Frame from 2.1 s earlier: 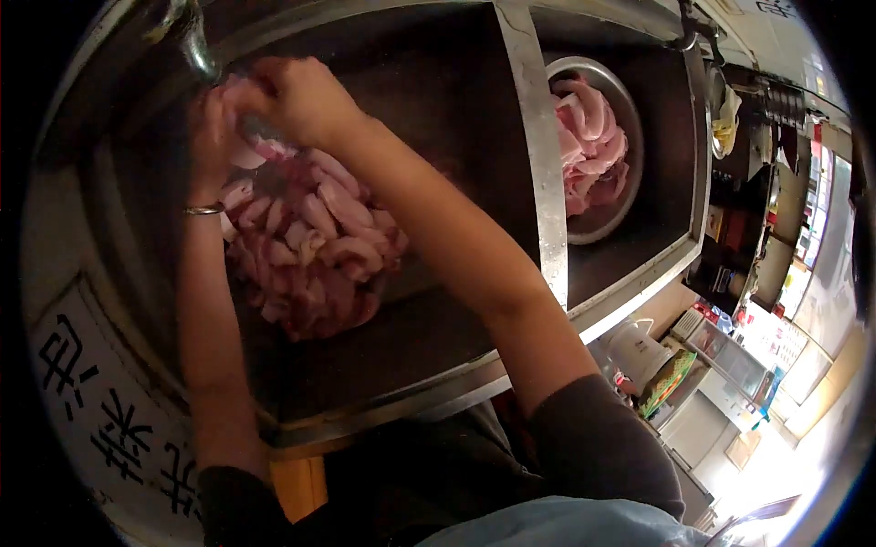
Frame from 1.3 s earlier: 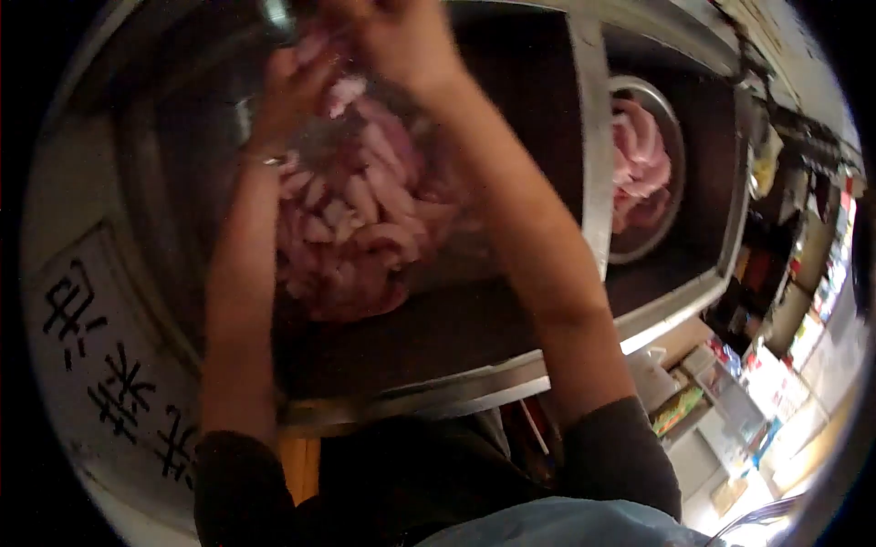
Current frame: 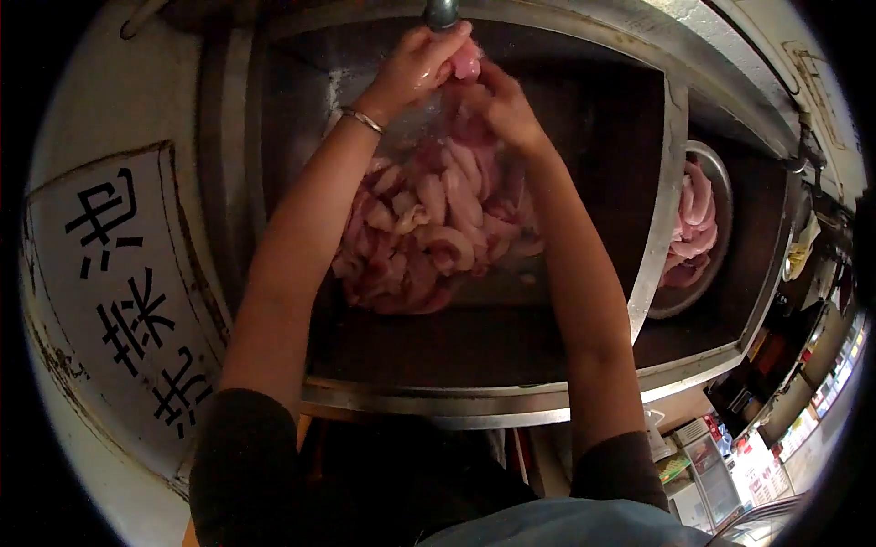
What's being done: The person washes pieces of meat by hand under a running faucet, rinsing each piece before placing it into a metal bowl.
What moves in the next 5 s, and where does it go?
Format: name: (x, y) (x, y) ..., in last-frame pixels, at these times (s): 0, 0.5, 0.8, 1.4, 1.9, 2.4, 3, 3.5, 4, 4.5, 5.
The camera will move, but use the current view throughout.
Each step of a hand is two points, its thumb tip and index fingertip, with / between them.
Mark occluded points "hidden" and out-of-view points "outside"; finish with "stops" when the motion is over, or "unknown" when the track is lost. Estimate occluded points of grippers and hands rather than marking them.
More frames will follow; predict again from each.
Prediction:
long pink strip of raw pork: (467, 75) (498, 60) (439, 66) (712, 237) hidden hidden hidden hidden hidden hidden hidden
long pork strip with pale skin: hidden hidden hidden hidden hidden (435, 101) (402, 72) (407, 93) (396, 53) (417, 51) (429, 63)
left hand: (467, 34)/(471, 54) (418, 50)/(421, 58) (399, 78)/(400, 75) (374, 185)/(359, 164) (389, 206)/(375, 191) (432, 90)/(418, 76) (345, 58)/(360, 55) (378, 65)/(392, 59) (358, 57)/(372, 47) (401, 67)/(405, 56) (395, 46)/(418, 50)
right hand: (470, 74)/(464, 64) (518, 28)/(504, 25) (432, 60)/(424, 52) (757, 241)/(744, 223) (504, 251)/(523, 221) (459, 150)/(486, 120) (423, 63)/(430, 44) (407, 28)/(418, 25) (420, 51)/(424, 43) (425, 43)/(431, 24) (439, 31)/(447, 15)

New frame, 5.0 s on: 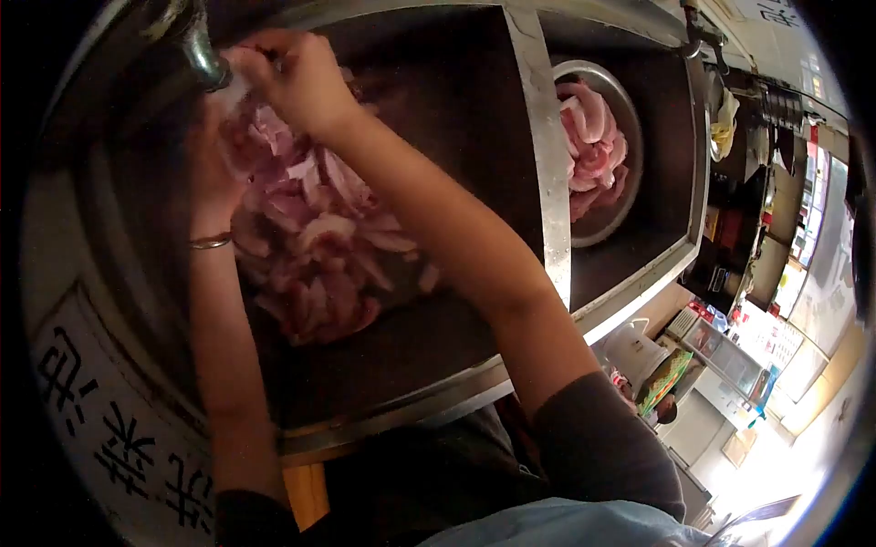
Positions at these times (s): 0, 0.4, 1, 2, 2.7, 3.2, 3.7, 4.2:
long pork strip with pale skin: (244, 107) (228, 83) (239, 81) (239, 79) (237, 99) (273, 43) (239, 87) (330, 7)
left hand: (211, 104)/(238, 95) (212, 98)/(231, 83) (222, 77)/(247, 61) (209, 98)/(226, 80) (247, 84)/(255, 81) (279, 105)/(268, 94) (279, 94)/(272, 63) (279, 107)/(272, 87)
right hand: (232, 77)/(240, 55) (225, 85)/(233, 69) (232, 84)/(231, 71) (240, 83)/(249, 49) (239, 21)/(234, 20) outside (250, 51)/(234, 39) outside

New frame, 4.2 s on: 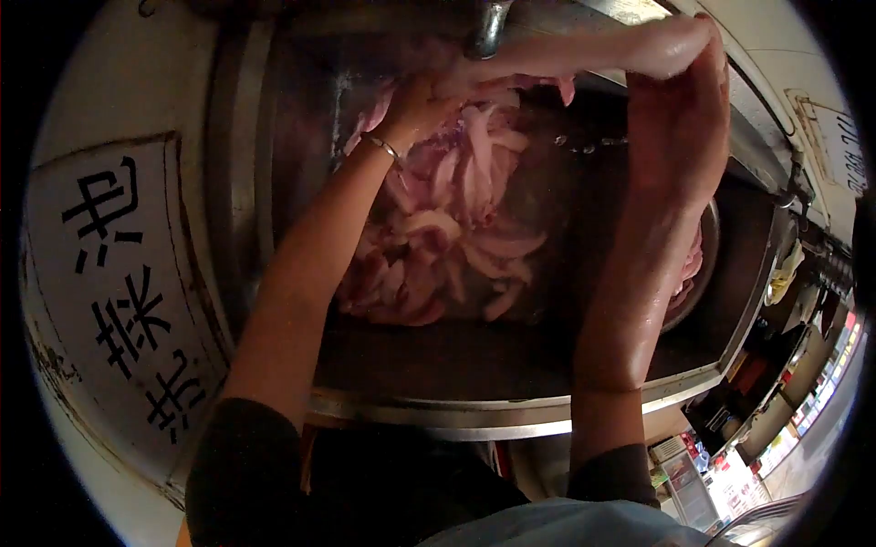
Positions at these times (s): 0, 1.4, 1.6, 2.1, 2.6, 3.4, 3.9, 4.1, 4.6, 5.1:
long pork strip with pale skin: (575, 55) (542, 85) (525, 107) (505, 151) (654, 224) (694, 252) hidden hidden hidden hidden
wide fatty slice of raw pork: hidden hidden hidden hidden hidden (487, 90) (440, 77) (435, 73) (447, 64) (436, 76)
left hand: (457, 100)/(458, 79) (445, 61)/(466, 35) (465, 65)/(476, 45) (474, 42)/(493, 33) (443, 113)/(440, 91) (456, 79)/(469, 66) (445, 98)/(443, 63) (442, 86)/(431, 56) (430, 67)/(453, 71) (418, 41)/(438, 47)
right hand: (717, 47)/(688, 18) (568, 110)/(561, 95) (540, 141)/(533, 126) (479, 201)/(479, 184) (678, 262)/(668, 234) (470, 127)/(487, 97) (445, 69)/(442, 67) (457, 57)/(453, 60) (433, 55)/(444, 43) (452, 59)/(459, 53)

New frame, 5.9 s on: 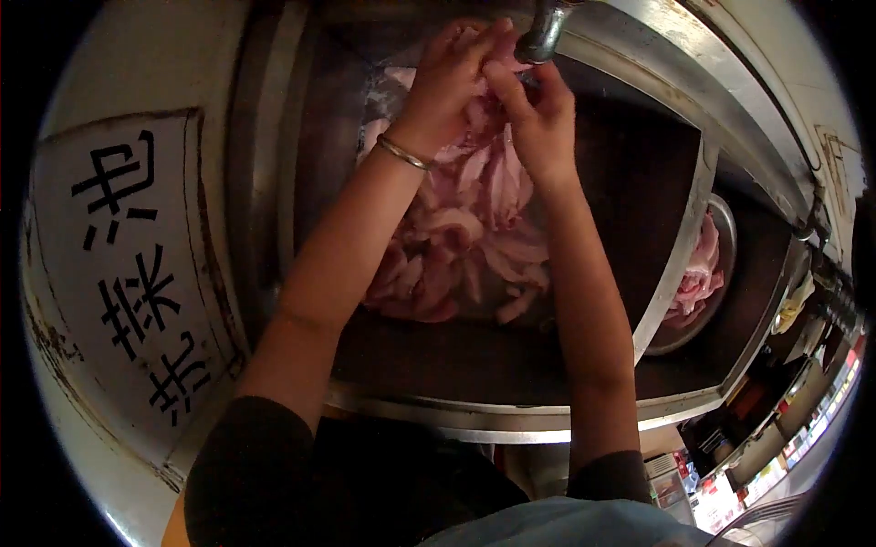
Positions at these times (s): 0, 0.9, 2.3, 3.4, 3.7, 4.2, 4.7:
wide fatty slice of raw pork: (498, 75) (522, 66) (493, 58) (502, 60) (504, 69) (497, 81) (548, 74)
left hand: (494, 42)/(504, 30) (515, 91)/(518, 65) (482, 47)/(496, 29) (490, 59)/(496, 25) (498, 64)/(506, 34) (492, 53)/(509, 61) (527, 86)/(535, 59)
right hand: (499, 68)/(507, 50) (551, 54)/(550, 45) (493, 78)/(513, 40) (512, 85)/(509, 55) (509, 70)/(510, 49) (529, 57)/(538, 30) (589, 41)/(596, 20)

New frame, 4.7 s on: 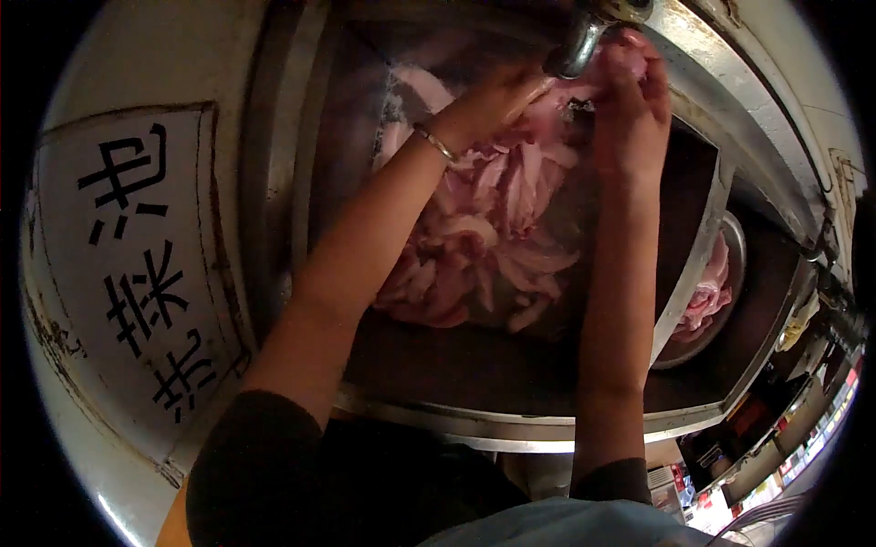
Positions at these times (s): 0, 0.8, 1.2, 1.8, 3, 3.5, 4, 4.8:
wide fatty slice of raw pork: (575, 88) (558, 69) (575, 81) (519, 69) (627, 108) (724, 221) (713, 282) (713, 282)
pink piece of raw pork: hidden hidden hidden hidden hidden hidden (465, 134) (496, 127)
left hand: (554, 98)/(561, 71) (548, 74)/(545, 80) (520, 88)/(521, 68) (547, 82)/(545, 83) (553, 93)/(548, 89) (491, 97)/(489, 88) (462, 130)/(465, 122) (461, 121)/(477, 98)
right hand: (619, 57)/(626, 35) (617, 81)/(620, 73) (763, 159)/(759, 133) (541, 120)/(549, 96) (669, 108)/(648, 90) (760, 252)/(750, 222) (743, 328)/(741, 314) (526, 67)/(518, 54)

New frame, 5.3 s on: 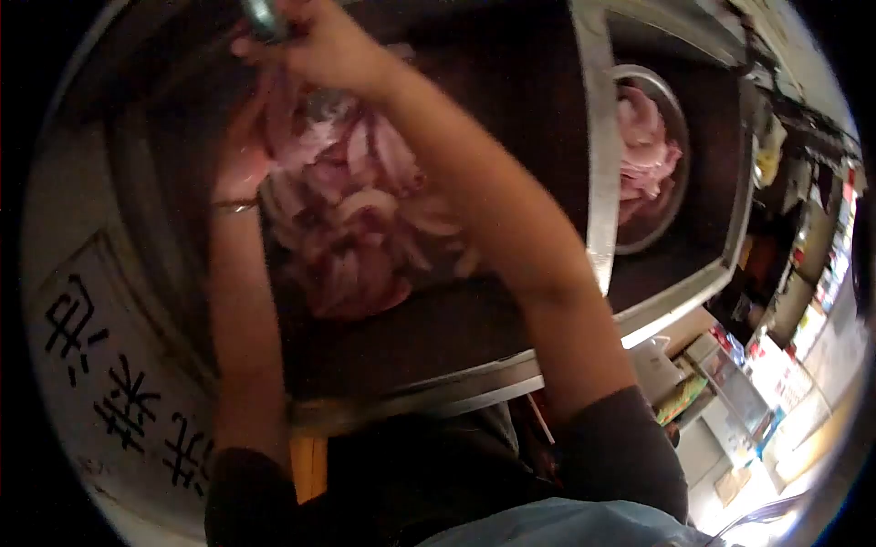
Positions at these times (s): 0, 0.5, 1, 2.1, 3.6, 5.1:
pink piece of raw pork: (287, 109) (257, 93) (289, 67) (283, 71) (341, 33) (358, 38)
left hand: (243, 95)/(276, 72) (267, 83)/(266, 43) (288, 61)/(305, 52) (255, 58)/(273, 47) (315, 81)/(309, 58) (321, 44)/(314, 47)
right hand: (245, 64)/(254, 33) (265, 56)/(257, 56) (293, 28)/(284, 22) (280, 64)/(283, 50) outside (369, 1)/(361, 6)

